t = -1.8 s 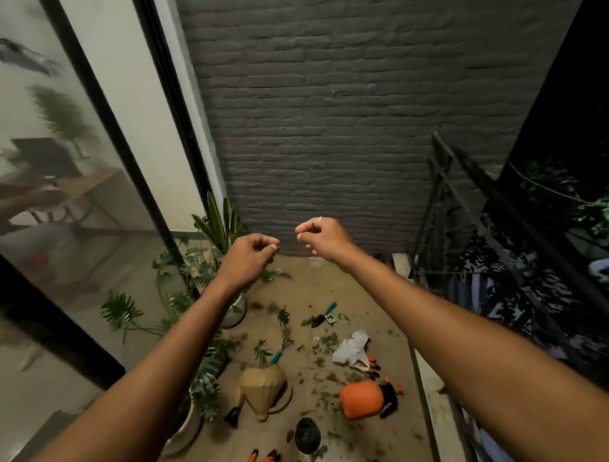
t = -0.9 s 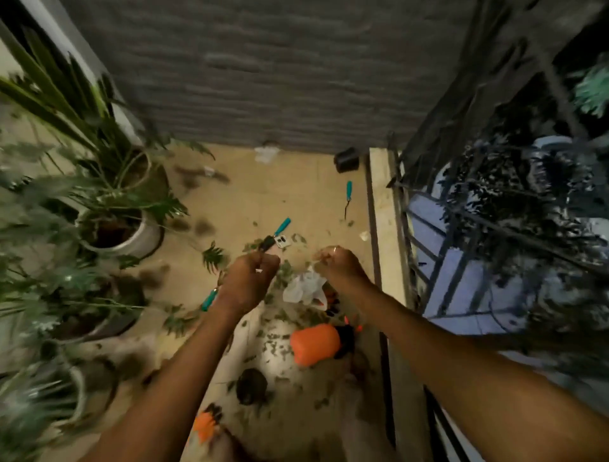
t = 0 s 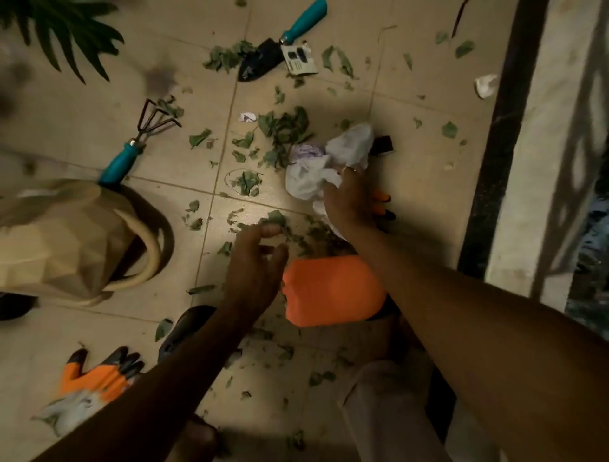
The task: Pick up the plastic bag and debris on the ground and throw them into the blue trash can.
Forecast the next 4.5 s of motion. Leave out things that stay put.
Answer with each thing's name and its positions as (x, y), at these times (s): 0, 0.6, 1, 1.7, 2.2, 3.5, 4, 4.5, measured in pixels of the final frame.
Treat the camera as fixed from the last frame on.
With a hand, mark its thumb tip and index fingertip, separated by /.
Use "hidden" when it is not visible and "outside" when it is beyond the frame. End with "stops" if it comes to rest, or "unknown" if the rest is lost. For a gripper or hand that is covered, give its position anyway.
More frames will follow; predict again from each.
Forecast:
white plastic bag: (324, 171) (288, 218) (229, 221) (204, 230) (232, 232) (224, 267) (230, 262) (304, 224)
brown cardboard piece: hidden hidden (267, 185) (267, 185) (267, 185) hidden (263, 222) (289, 233)
left hand: (285, 241)/(276, 226) (271, 194)/(266, 202) (197, 174)/(245, 194) (190, 206)/(217, 223) (231, 211)/(233, 194) (243, 250)/(240, 256) (209, 208)/(246, 226) (288, 211)/(291, 193)
right hand: (330, 186)/(334, 177) (279, 187)/(303, 177) (225, 191)/(226, 216) (216, 238)/(221, 255) (230, 233)/(228, 234) (304, 321)/(311, 310) (270, 213)/(263, 202) (322, 169)/(320, 172)

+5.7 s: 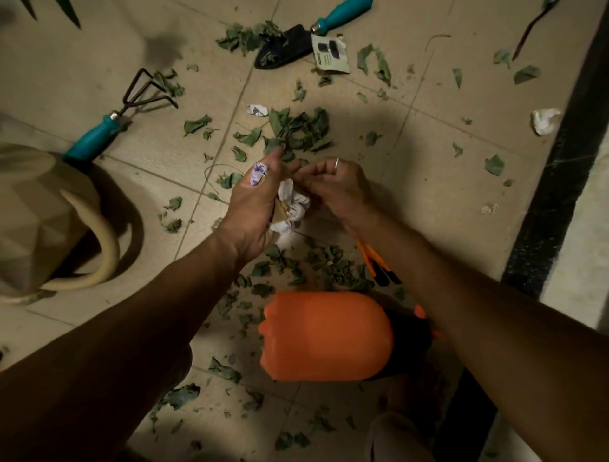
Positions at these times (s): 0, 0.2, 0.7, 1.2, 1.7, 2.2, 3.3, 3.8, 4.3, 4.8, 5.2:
white plastic bag: (291, 206) (281, 205) (252, 209) (222, 200) (215, 204) (185, 228) hidden hidden (542, 92) (447, 131) (506, 56)
printed cardboard tag: (330, 53) (330, 53) (319, 50) (249, 88) (224, 177) hidden hidden hidden hidden hidden hidden
small white paper scrap: (258, 111) (258, 111) (258, 111) (257, 113) (256, 116) (242, 105) hidden hidden hidden hidden hidden
crumpled white paper wad: (545, 121) (545, 121) (545, 121) (545, 121) (545, 121) (545, 121) (545, 121) (545, 121) (545, 121) (497, 140) (522, 60)
left hand: (284, 162)/(285, 153) (280, 172)/(281, 156) (251, 177)/(259, 165) (220, 141)/(231, 139) (212, 166)/(220, 147) (184, 157)/(181, 168) unknown
right hand: (291, 177)/(300, 179) (299, 155)/(307, 168) (310, 56)/(325, 38) (262, 74)/(259, 69) (232, 113)/(238, 116) (238, 87)/(236, 85) unknown

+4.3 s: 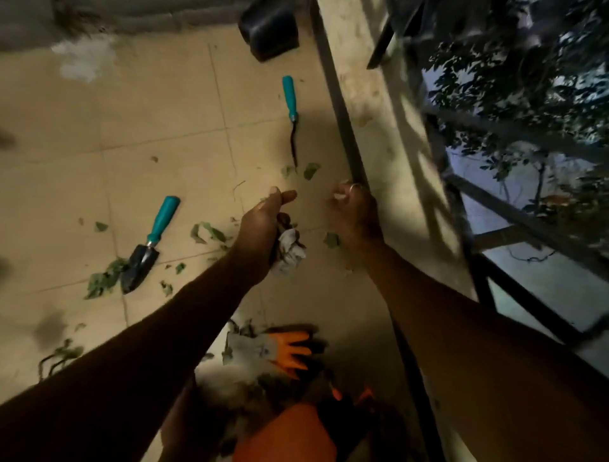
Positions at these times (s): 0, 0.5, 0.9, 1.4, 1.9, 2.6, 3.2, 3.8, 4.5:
white plastic bag: (288, 250) (270, 269) (236, 280) (131, 312) outside outside outside outside hidden
crumpled white paper wad: (340, 195) (324, 219) (267, 234) hidden hidden hidden hidden hidden hidden
left hand: (274, 189)/(295, 197) (269, 220)/(281, 223) (229, 210)/(252, 217) (120, 238)/(150, 234) outside outside outside outside unknown
right hand: (333, 198)/(334, 189) (331, 214)/(330, 210) (267, 237)/(268, 222) (120, 239)/(148, 253) outside outside outside outside unknown

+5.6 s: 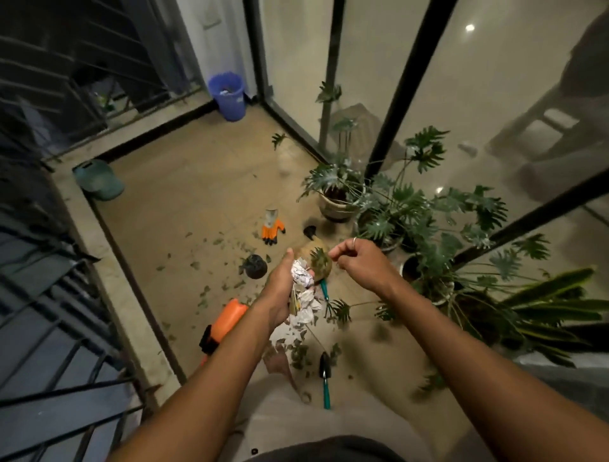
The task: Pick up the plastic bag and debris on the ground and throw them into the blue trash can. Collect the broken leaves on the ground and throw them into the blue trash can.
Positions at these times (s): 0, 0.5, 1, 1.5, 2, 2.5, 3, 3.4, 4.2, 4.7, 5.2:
white plastic bag: (305, 305) (222, 269) (139, 268) (132, 216) (154, 109) (152, 49) (148, 6) (196, 34) (227, 82) (228, 91) (228, 91)
crumpled printed paper ball: (302, 273) (208, 240) (118, 239) (114, 192) (142, 94) (149, 41) (150, 7) (192, 34) (219, 71) (232, 88) (232, 88)
left hand: (294, 251)/(317, 267) (187, 218)/(212, 232) (67, 219)/(116, 230) (81, 173)/(109, 177) (115, 62)/(138, 70) (128, 9)/(145, 20) outside (175, 2)/(191, 12) (220, 64)/(221, 71) (220, 64)/(221, 69) (242, 74)/(242, 79)
right hand: (340, 259)/(330, 258) (251, 230)/(243, 228) (176, 201)/(168, 199) (163, 143)/(155, 142) (178, 51)/(173, 51) (161, 6)/(157, 7) outside outside (228, 73)/(227, 71) (233, 64)/(233, 62) (234, 84)/(237, 82)

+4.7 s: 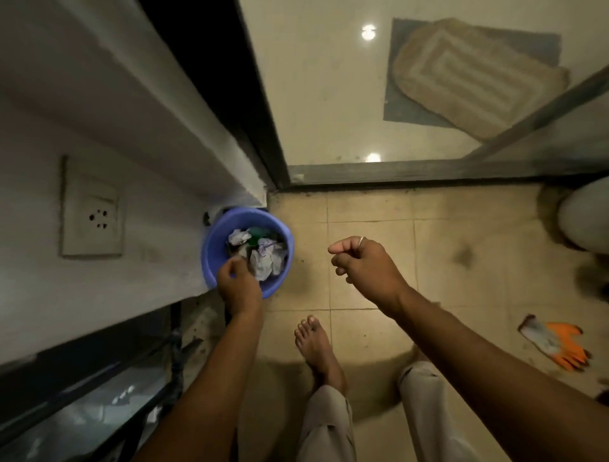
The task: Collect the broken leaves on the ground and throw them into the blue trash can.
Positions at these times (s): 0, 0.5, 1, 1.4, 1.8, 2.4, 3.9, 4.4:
left hand: (238, 261)/(247, 263) (556, 312)/(544, 310) outside outside (540, 436)/(540, 435) (574, 449)/(566, 454) outside outside
right hand: (340, 258)/(330, 253) (599, 371)/(593, 356) outside outside (548, 444)/(546, 439) (561, 461)/outside outside outside

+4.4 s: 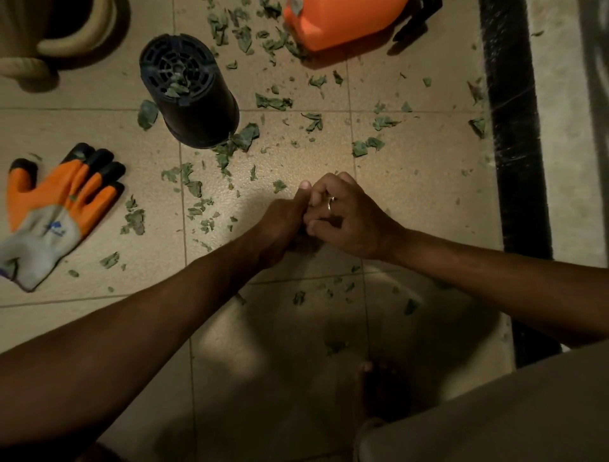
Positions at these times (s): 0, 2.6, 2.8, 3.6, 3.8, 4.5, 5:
left hand: (305, 178)/(319, 222) (161, 181)/(169, 218) (166, 180)/(177, 216) (189, 176)/(194, 205) (184, 166)/(191, 198) (163, 156)/(188, 184) (154, 133)/(194, 152)

